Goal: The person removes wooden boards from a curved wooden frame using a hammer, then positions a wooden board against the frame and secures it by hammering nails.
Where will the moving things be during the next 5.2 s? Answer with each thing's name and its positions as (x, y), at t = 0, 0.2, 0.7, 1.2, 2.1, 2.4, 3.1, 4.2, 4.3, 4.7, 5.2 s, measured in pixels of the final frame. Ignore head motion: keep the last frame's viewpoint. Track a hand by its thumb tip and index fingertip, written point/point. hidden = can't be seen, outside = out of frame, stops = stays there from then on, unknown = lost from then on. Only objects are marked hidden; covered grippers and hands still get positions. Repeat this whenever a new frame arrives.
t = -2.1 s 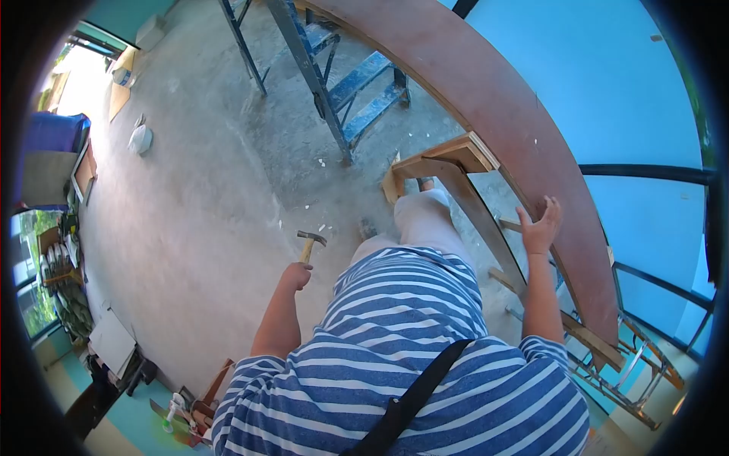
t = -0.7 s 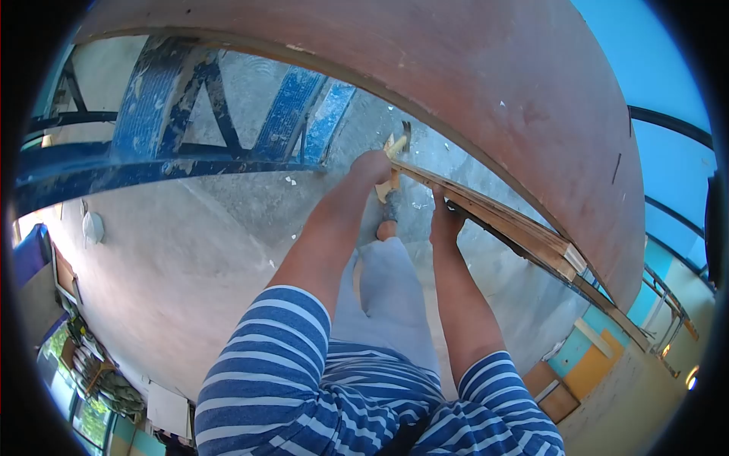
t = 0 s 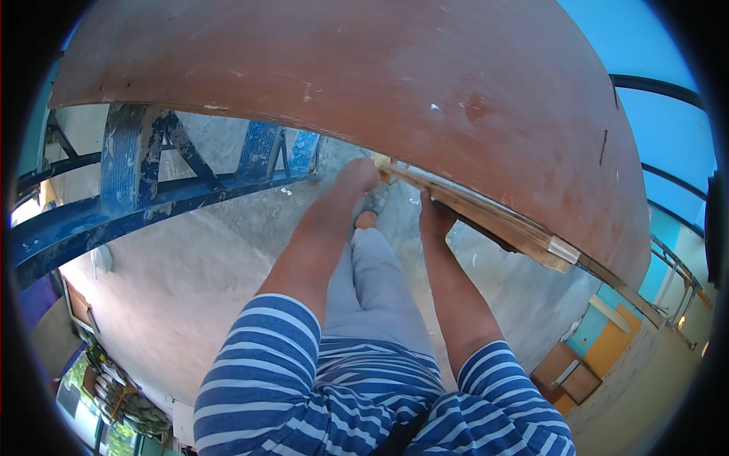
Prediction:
claw hammer with wooden handle: (344, 186) (333, 198) (306, 231) (314, 297) (378, 314) (371, 317) (365, 360) (325, 289) (339, 287) (424, 309) (422, 292)
small metal nail: hidden hidden hidden hidden hidden hidden hidden (580, 287) (562, 303) (530, 309) (509, 268)
left hand: (368, 171)/(369, 165) (374, 174)/(373, 169) (290, 263)/(284, 253) (301, 328)/(290, 315) (367, 341)/(352, 337) (361, 345)/(345, 342) (362, 380)/(355, 383) (316, 334)/(306, 326) (330, 342)/(316, 328) (426, 344)/(414, 341) (433, 302)/(426, 300)
right hand: (423, 188)/(447, 186) (417, 193)/(442, 190) (584, 339)/(634, 303) (585, 278)/(611, 207) (635, 255)/(643, 246) (632, 255)/(641, 245) (627, 250)/(638, 233) (572, 304)/(575, 290) (560, 310)/(563, 299) (528, 311)/(531, 309) (509, 266)/(512, 271)

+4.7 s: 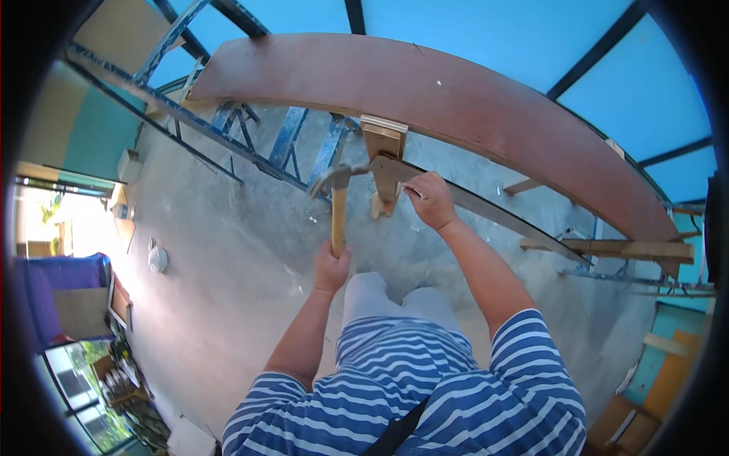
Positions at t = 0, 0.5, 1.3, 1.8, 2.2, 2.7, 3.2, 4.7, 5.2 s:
claw hammer with wooden handle: (338, 207) (350, 213) (364, 196) (371, 202) (367, 211) (368, 198) (364, 202) (370, 204) (373, 182)
small metal nail: (408, 189) (389, 168) (384, 167) hidden hidden hidden hidden (385, 165) (385, 165)
left hand: (348, 248)/(341, 247) (361, 224)/(357, 224) (367, 213)/(362, 204) (372, 217)/(365, 208) (369, 224)/(364, 216) (369, 216)/(363, 207) (368, 218)/(364, 210) (370, 211)/(366, 203) (368, 198)/(364, 193)
right hand: (408, 193)/(407, 188) (392, 172)/(387, 168) (388, 171)/(385, 169) (391, 168)/(386, 167) (389, 169)/(387, 168) (388, 167)/(386, 166) (387, 165)/(409, 149) (378, 157)/(388, 138) (377, 159)/(386, 141)

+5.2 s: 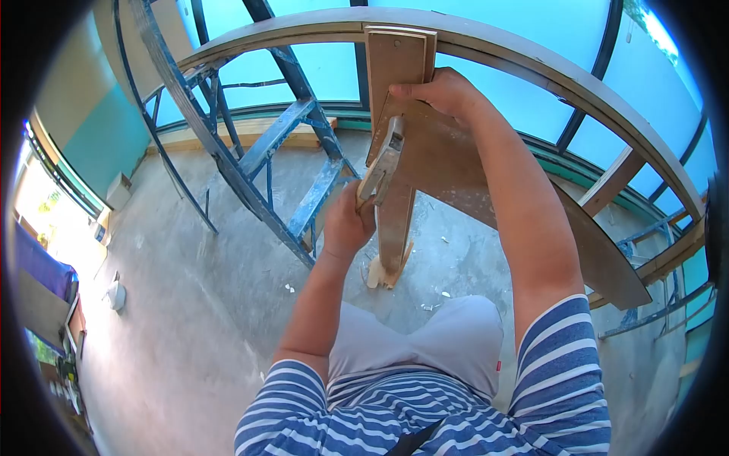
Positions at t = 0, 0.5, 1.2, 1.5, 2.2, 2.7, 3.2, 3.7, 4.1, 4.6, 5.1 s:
claw hammer with wooden handle: (379, 171) (377, 223) (373, 187) (376, 205) (385, 168) (387, 179) (386, 190) (379, 211) (381, 167) (376, 208) (341, 276)
left hand: (369, 202)/(363, 192) (374, 220)/(365, 205) (372, 203)/(364, 191) (374, 204)/(365, 190) (373, 189)/(366, 180) (371, 192)/(362, 176) (373, 192)/(363, 178) (370, 202)/(360, 191) (373, 183)/(364, 176) (373, 236)/(365, 225) (335, 307)/(320, 311)
right hand: (390, 95)/(402, 92) (392, 96)/(405, 91) (393, 93)/(407, 86) (394, 96)/(409, 90) (391, 96)/(405, 93) (393, 96)/(408, 91) (392, 95)/(409, 92) (394, 96)/(407, 94) (393, 87)/(409, 84) (396, 89)/(408, 90) (437, 43)/(467, 64)

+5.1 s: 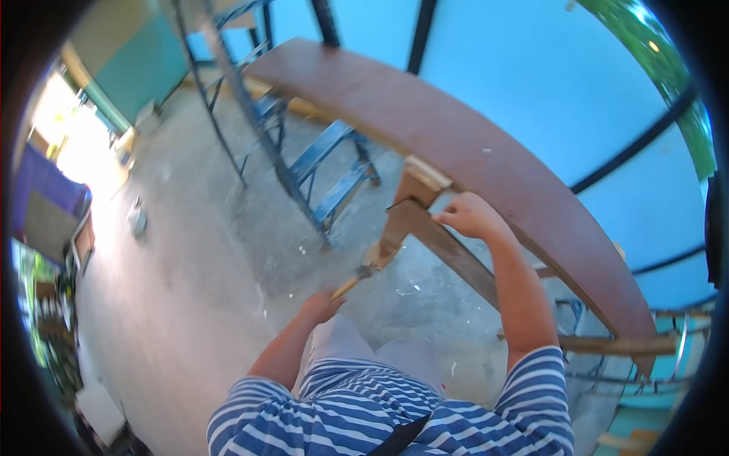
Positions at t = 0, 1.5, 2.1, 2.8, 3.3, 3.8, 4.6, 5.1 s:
claw hammer with wooden handle: (351, 283) (407, 305) (488, 386) (553, 378) (536, 366) stops
small metal nail: hidden (540, 410) (567, 440) (581, 398) (557, 365) (554, 359) stops
left hand: (345, 300)/(335, 297) (388, 310)/(376, 300) (477, 393)/(468, 385) (552, 393)/(541, 391) (539, 374)/(535, 372) stops
right hand: (435, 215)/(452, 218) (539, 408)/(537, 406) (566, 439)/(567, 437) (580, 398)/(581, 396) (557, 364)/(557, 363) (554, 358)/(555, 358) stops

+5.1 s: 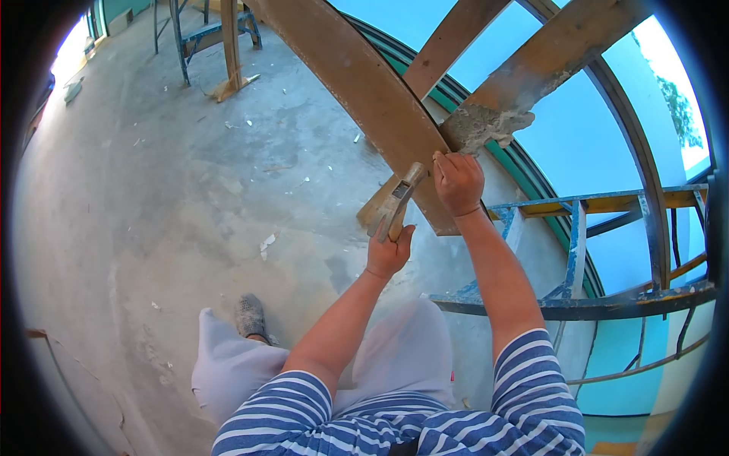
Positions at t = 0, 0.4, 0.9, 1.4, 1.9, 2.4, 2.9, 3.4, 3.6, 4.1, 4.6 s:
claw hammer with wooden handle: (396, 206) (407, 197) (396, 205) (393, 210) (399, 210) (406, 198) (407, 192) (414, 193) (393, 213) (393, 218) (411, 188)
left hand: (412, 227)/(402, 217) (414, 221)/(406, 214) (413, 219)/(405, 211) (415, 219)/(407, 214) (415, 226)/(407, 228) (413, 221)/(407, 224) (420, 219)/(410, 219) (425, 218)/(414, 218) (427, 224)/(418, 226) (423, 230)/(413, 233) (422, 211)/(409, 208)
right hand: (438, 162)/(438, 155) (438, 161)/(438, 155) (437, 159)/(437, 154) (438, 159)/(438, 155) (448, 173)/(483, 143) (448, 172)/(458, 153) stops

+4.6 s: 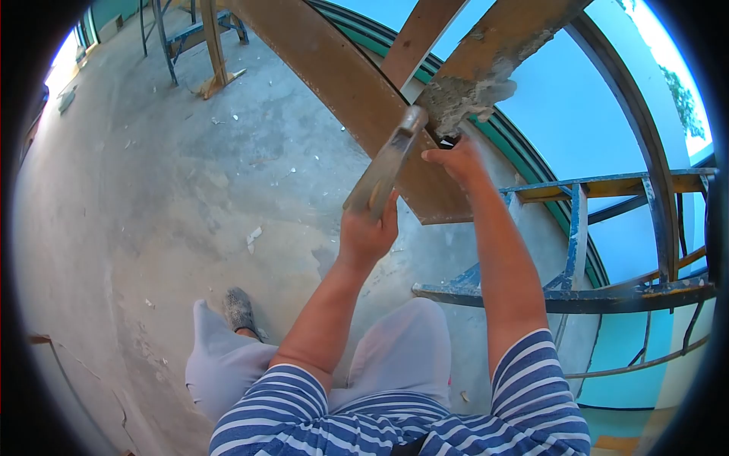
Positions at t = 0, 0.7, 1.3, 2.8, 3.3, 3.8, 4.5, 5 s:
claw hammer with wooden handle: (384, 171) (391, 174) (382, 181) (360, 174) (288, 272) (290, 283) (288, 273) (260, 233)
left hand: (392, 195)/(379, 192) (386, 206)/(379, 199) (398, 199)/(389, 198) (375, 199)/(362, 202) (299, 268)/(296, 277) (329, 336)/(328, 332) (291, 279)/(282, 282) (260, 215)/(258, 229)
right hand: (427, 154)/(440, 133) (427, 155)/(440, 135) (426, 153)/(438, 135) (425, 156)/(439, 140) (431, 165)/(447, 166) (429, 168)/(444, 164) (427, 166)/(444, 159) (428, 172)/(449, 165)

